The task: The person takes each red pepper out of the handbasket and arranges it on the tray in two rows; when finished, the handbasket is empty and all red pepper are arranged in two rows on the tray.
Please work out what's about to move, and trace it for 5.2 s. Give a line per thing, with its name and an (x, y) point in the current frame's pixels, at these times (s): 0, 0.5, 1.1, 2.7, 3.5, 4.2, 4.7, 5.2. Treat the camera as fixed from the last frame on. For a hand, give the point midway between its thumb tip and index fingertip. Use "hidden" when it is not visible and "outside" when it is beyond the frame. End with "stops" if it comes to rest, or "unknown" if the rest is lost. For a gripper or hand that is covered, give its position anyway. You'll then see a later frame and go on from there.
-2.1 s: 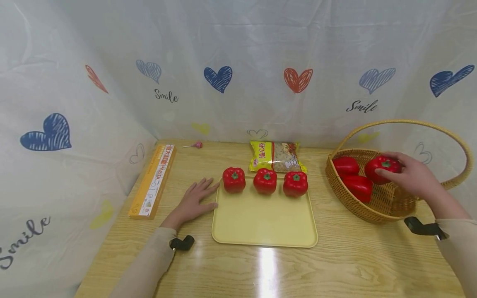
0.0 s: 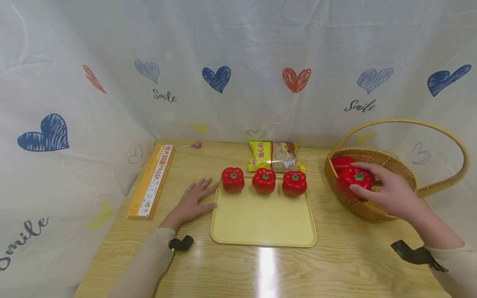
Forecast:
red bell pepper: (356, 183) (341, 192) (325, 197) (282, 205) (260, 205) (244, 204) (236, 204) (232, 205)
right hand: (353, 179) (337, 188) (320, 196) (275, 206) (253, 207) (237, 206) (229, 205) (224, 206)

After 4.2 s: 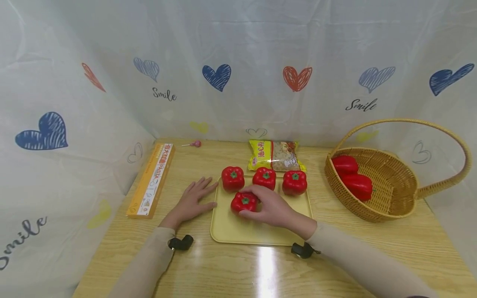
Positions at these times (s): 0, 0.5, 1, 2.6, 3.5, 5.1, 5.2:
red bell pepper: (244, 204) (236, 204) stops
right hand: (237, 205) (229, 205) (224, 205) (228, 206) (238, 204) (281, 200) (284, 199)

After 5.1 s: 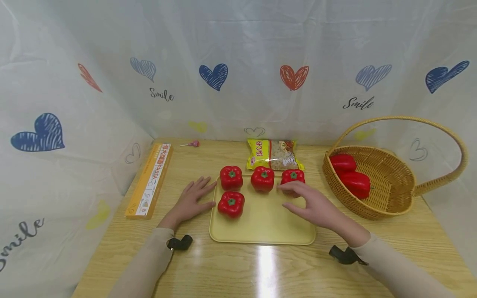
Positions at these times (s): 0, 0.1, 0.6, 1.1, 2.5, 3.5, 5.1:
red bell pepper: (356, 184) (356, 184) (356, 184) (356, 184) (356, 184) (356, 184) (369, 181)
right hand: (279, 199) (283, 198) (301, 190) (318, 183) (355, 170) (356, 182) (365, 176)

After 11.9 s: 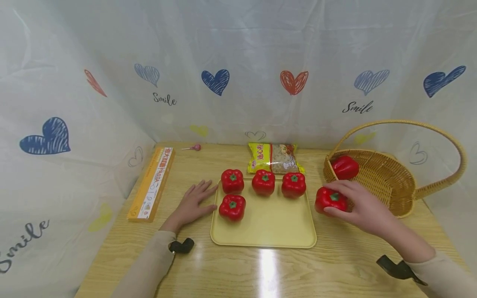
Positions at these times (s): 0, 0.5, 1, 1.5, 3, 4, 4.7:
red bell pepper: (332, 200) (321, 204) (307, 206) (294, 208) (267, 208) stops
right hand: (324, 202) (314, 205) (298, 208) (285, 211) (257, 211) stops

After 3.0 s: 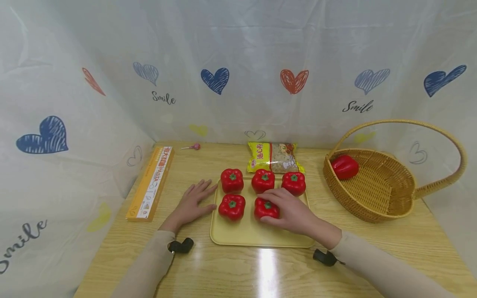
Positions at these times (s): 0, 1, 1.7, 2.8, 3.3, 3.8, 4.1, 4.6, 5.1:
right hand: (257, 211) (256, 208) (258, 207) (275, 203) (284, 200) (297, 196) (306, 191) (324, 183) (338, 175)

